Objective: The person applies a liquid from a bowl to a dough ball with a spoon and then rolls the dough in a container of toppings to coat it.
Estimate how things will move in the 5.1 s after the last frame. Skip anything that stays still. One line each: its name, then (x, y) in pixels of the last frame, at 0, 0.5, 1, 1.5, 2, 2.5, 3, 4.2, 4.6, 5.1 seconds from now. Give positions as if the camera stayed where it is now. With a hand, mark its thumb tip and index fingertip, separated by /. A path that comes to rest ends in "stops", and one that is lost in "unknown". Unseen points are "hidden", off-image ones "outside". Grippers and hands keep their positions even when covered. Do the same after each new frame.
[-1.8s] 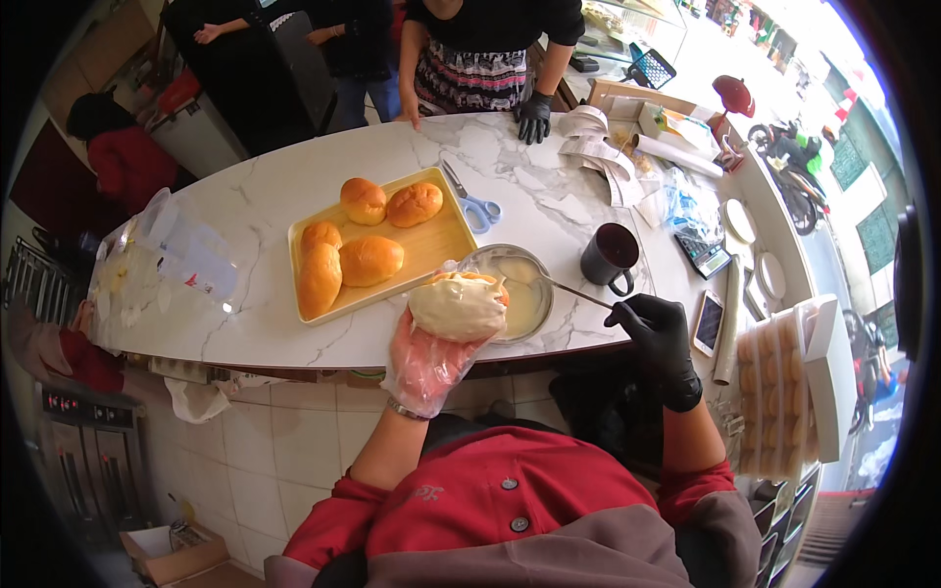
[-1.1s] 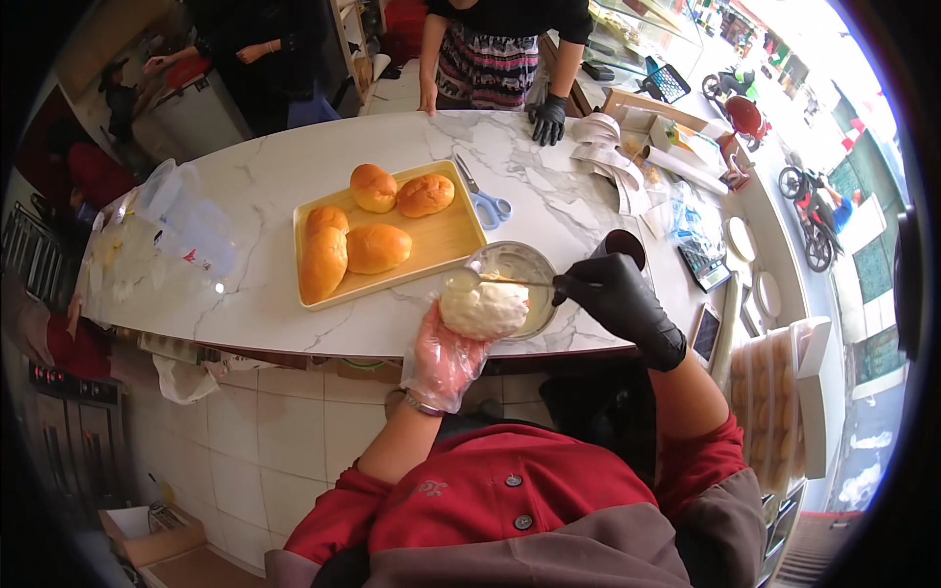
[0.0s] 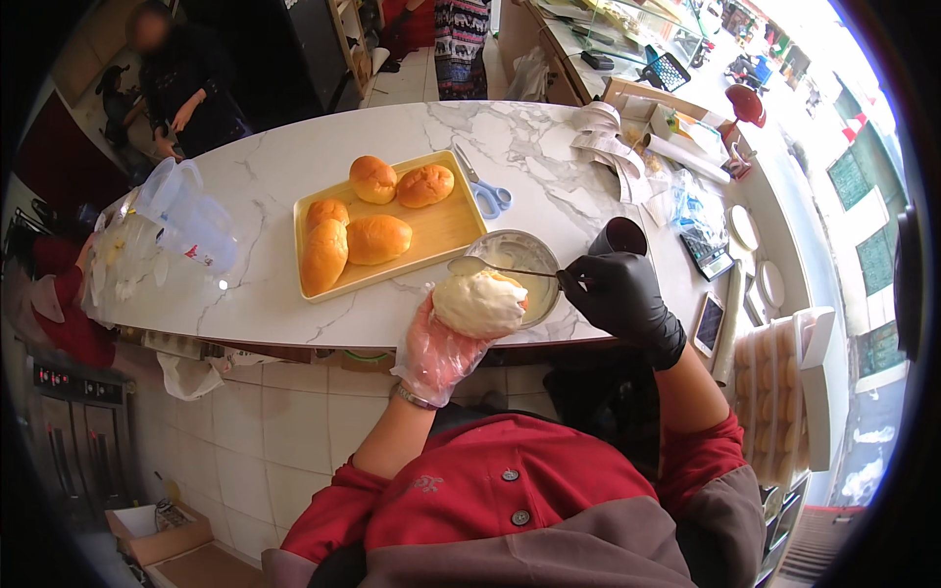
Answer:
cream-coated bun: (479, 301) (473, 301) (449, 298) (457, 300) (446, 296) (444, 277) (447, 274) (453, 284) (456, 296) (463, 303)
long metal spoon: (504, 269) (501, 279) (514, 279) (499, 265) (506, 280) (523, 278) (533, 263) (525, 282) (534, 268) (525, 273)
left hand: (430, 291)/(478, 277) (423, 288)/(469, 276) (401, 288)/(445, 265) (405, 288)/(451, 270) (396, 290)/(437, 269) (404, 277)/(443, 255) (406, 275)/(445, 251) (414, 279)/(455, 257) (414, 284)/(455, 264) (413, 285)/(457, 266)
right hand: (566, 276)/(570, 278) (566, 295)/(573, 301) (576, 311)/(584, 317) (564, 294)/(565, 297) (577, 292)/(571, 303) (580, 319)/(586, 327) (586, 306)/(584, 310) (594, 294)/(584, 309) (597, 285)/(593, 298) (593, 280)/(588, 298)

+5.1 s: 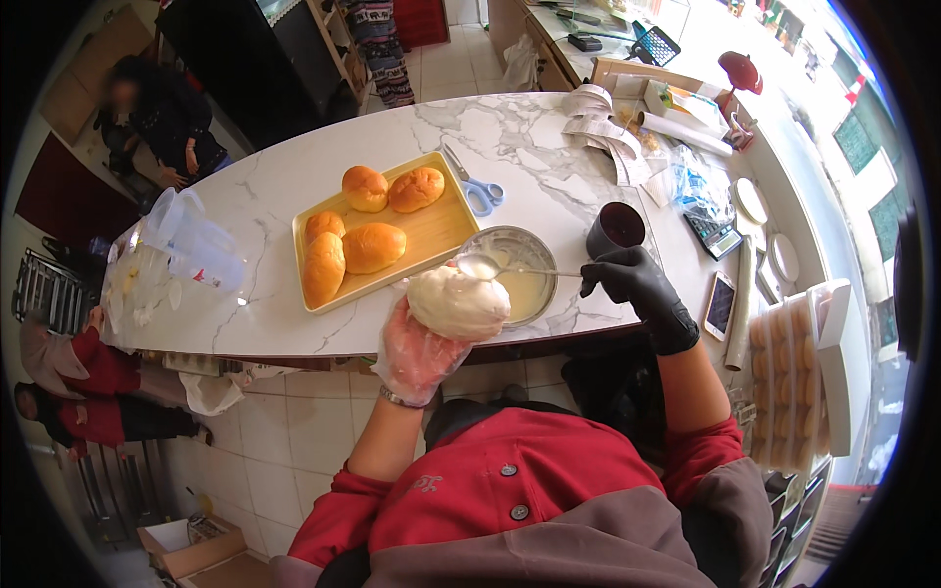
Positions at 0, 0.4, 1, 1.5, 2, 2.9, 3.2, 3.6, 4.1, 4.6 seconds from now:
cream-coated bun: (457, 303) (465, 306) (459, 298) (448, 299) (437, 281) (436, 270) (441, 268) (448, 263) (455, 252) (454, 231)
long metal spoon: (516, 269) (506, 250) (501, 259) (519, 265) (520, 253) (539, 251) (529, 253) (537, 260) (550, 271) (539, 272)
left hand: (406, 289)/(449, 267) (411, 288)/(458, 274) (404, 292)/(441, 274) (390, 299)/(426, 276) (389, 289)/(428, 262) (396, 273)/(431, 247) (399, 272)/(436, 248) (415, 269)/(448, 245) (418, 264)/(444, 238) (415, 244)/(440, 216)
right hand: (587, 271)/(583, 289) (570, 256)/(569, 266) (565, 278)/(573, 285) (582, 291)/(587, 295) (585, 276)/(577, 285) (599, 284)/(591, 295) (592, 282)/(599, 289) (594, 296)/(604, 299) (601, 305)/(610, 310) (591, 306)/(607, 320)

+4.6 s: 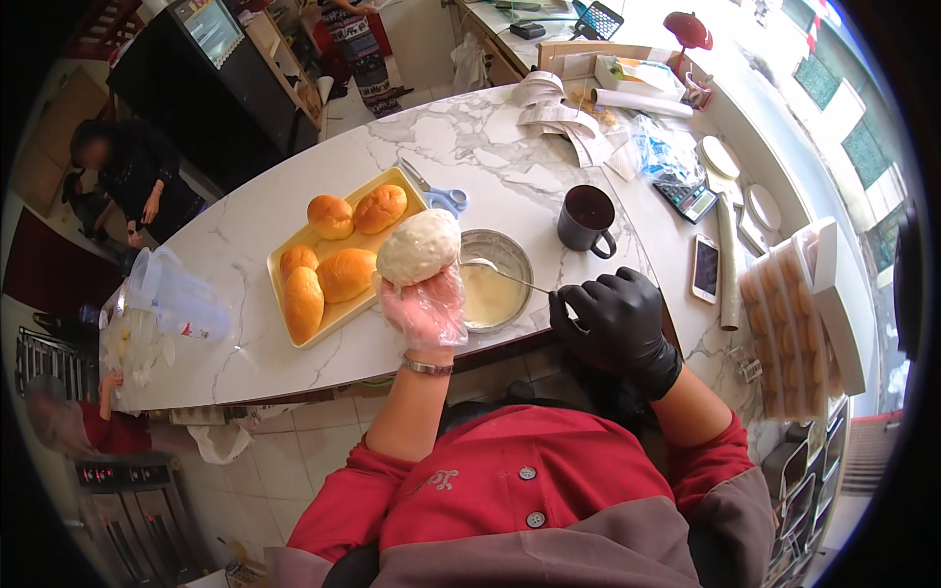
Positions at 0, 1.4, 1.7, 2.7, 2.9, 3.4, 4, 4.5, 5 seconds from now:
cream-coated bun: (419, 247) (405, 263) (412, 272) (436, 267) (443, 280) (476, 305) (396, 320) (308, 374) (263, 369)
long metal spoon: (506, 275) (514, 298) stops
rectangular steel container of golden flakes: hidden hidden hidden (832, 482) (832, 482) (843, 457) (858, 405) (670, 260) (665, 221)
left hand: (383, 267)/(404, 235) (381, 257)/(415, 250) (387, 267)/(420, 260) (426, 278)/(449, 263) (424, 294)/(445, 277) (452, 321)/(466, 292) (373, 335)/(390, 308) (294, 393)/(300, 367) (260, 387)/(268, 365)
right hand: (565, 299)/(583, 310) (527, 368)/(534, 380) (505, 410)/(508, 427) (827, 474)/(827, 474) (822, 449)/(824, 445) (825, 456)/(826, 454) (864, 441)/(868, 431) (657, 292)/(660, 287) (640, 259)/(655, 239)

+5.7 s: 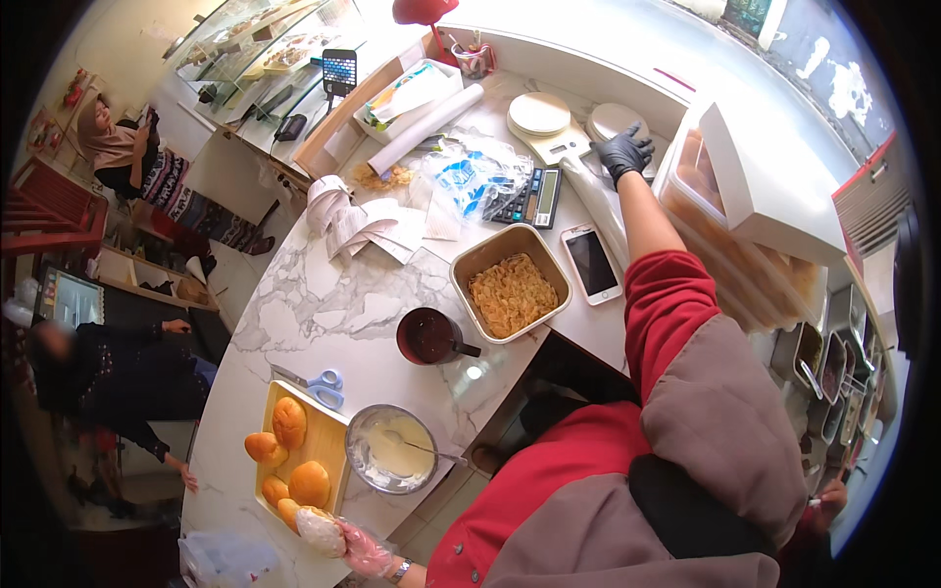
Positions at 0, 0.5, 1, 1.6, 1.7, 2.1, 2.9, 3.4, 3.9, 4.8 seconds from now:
cream-coated bun: (319, 531) (339, 544) (331, 542) (304, 567) (305, 573) (323, 579) (339, 582) (336, 576) outside outside
white digital kitchen scale: (617, 131) (621, 131) (607, 86) (346, 528) (368, 540) (382, 520) (341, 489) stops
yellow tray of bread rolls: (300, 457) (300, 457) (300, 457) (300, 457) (300, 457) (302, 469) (267, 444) stops
left hand: (332, 544)/(323, 526) (352, 557)/(339, 541) (335, 556)/(323, 537) (309, 581)/(298, 566) (309, 587)/(298, 572) outside/(317, 581) outside/(333, 582) outside/(329, 575) outside outside
right hand: (592, 146)/(637, 128) (596, 146)/(650, 135) (575, 94)/(638, 97) (395, 559)/(350, 485) (409, 566)/(373, 502) (423, 542)/(388, 491) (379, 510)/(346, 463) (416, 507)/(389, 487) (456, 522)/(452, 517) (551, 491)/(555, 483)

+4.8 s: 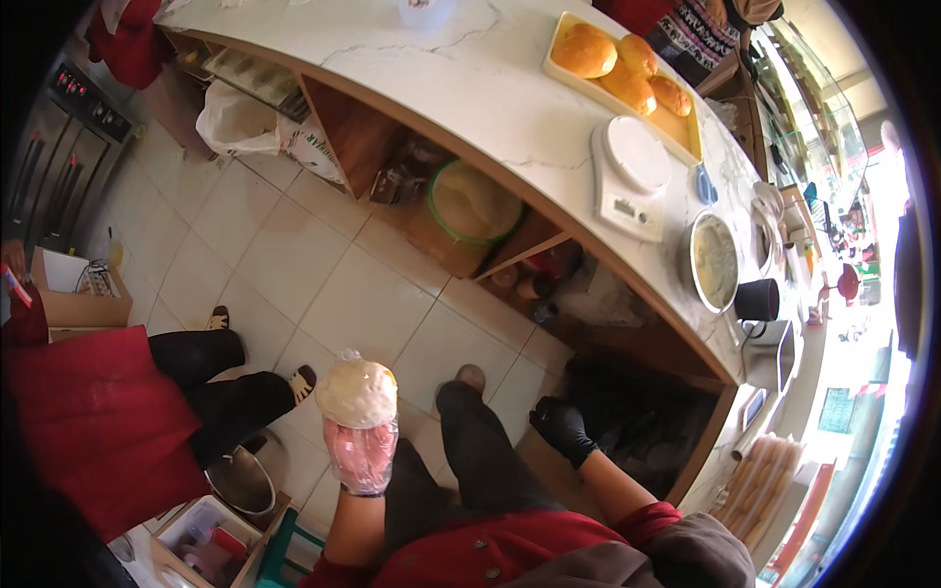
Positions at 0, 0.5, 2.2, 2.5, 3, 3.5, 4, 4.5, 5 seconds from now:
cream-coated bun: (357, 394) (312, 455) (381, 459) (417, 434) (412, 431) (405, 439) (404, 428) (325, 427) (287, 407)
round aluminium foil pan: hidden (642, 265) (642, 265) (642, 265) hidden hidden hidden (545, 393) (506, 447)
left hand: (327, 405)/(350, 378) (285, 457)/(303, 437) (402, 462)/(387, 445) (436, 434)/(424, 418) (434, 433)/(422, 416) (427, 441)/(418, 423) (400, 432)/(404, 414) (299, 426)/(320, 408) (252, 398)/(282, 379)
right hand: (533, 419)/(540, 420) (433, 484)/(439, 485) (614, 338)/(623, 327) (667, 252)/(678, 252) (641, 258)/(652, 251) (619, 234)/(632, 225) (613, 313)/(623, 298) (540, 457)/(534, 444) (496, 507)/(485, 495)

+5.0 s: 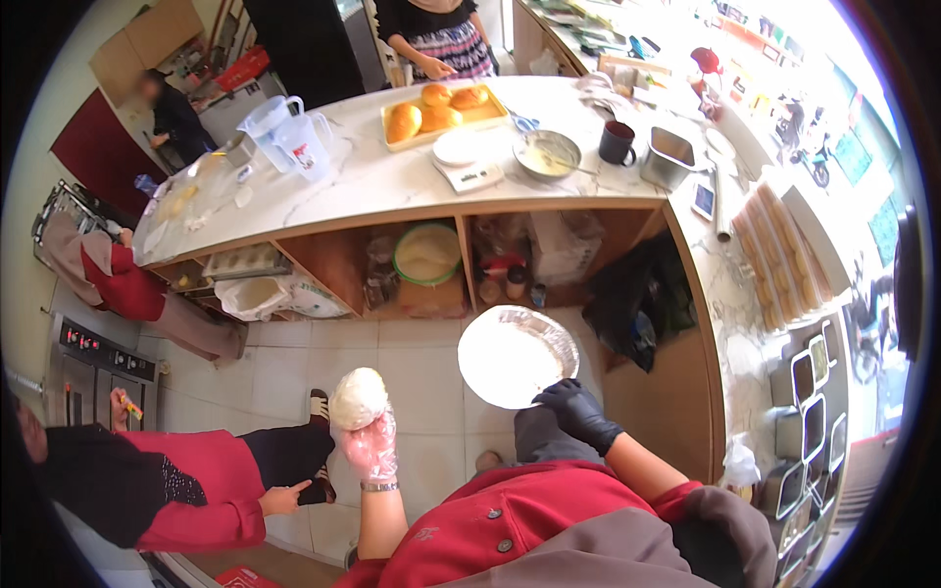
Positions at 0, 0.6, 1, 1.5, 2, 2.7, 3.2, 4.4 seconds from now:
cream-coated bun: (359, 398) (347, 252) (303, 229) (358, 152) (467, 111) (478, 118) stops
round aluminium foil pan: (518, 357) (465, 221) (394, 202) (381, 175) stops
left hand: (339, 413)/(351, 391) (331, 289)/(337, 266) (292, 270)/(297, 249) (334, 188)/(350, 172) (441, 122)/(451, 112) (450, 127)/(462, 126) (438, 138)/(455, 135) (407, 159)/(422, 143)
right hand: (552, 408)/(536, 404) (528, 261)/(506, 257) (440, 227)/(424, 226) (453, 209)/(438, 189) (609, 167)/(602, 147) (640, 152)/(633, 141) (624, 145)/(618, 133) (653, 135)/(652, 137)

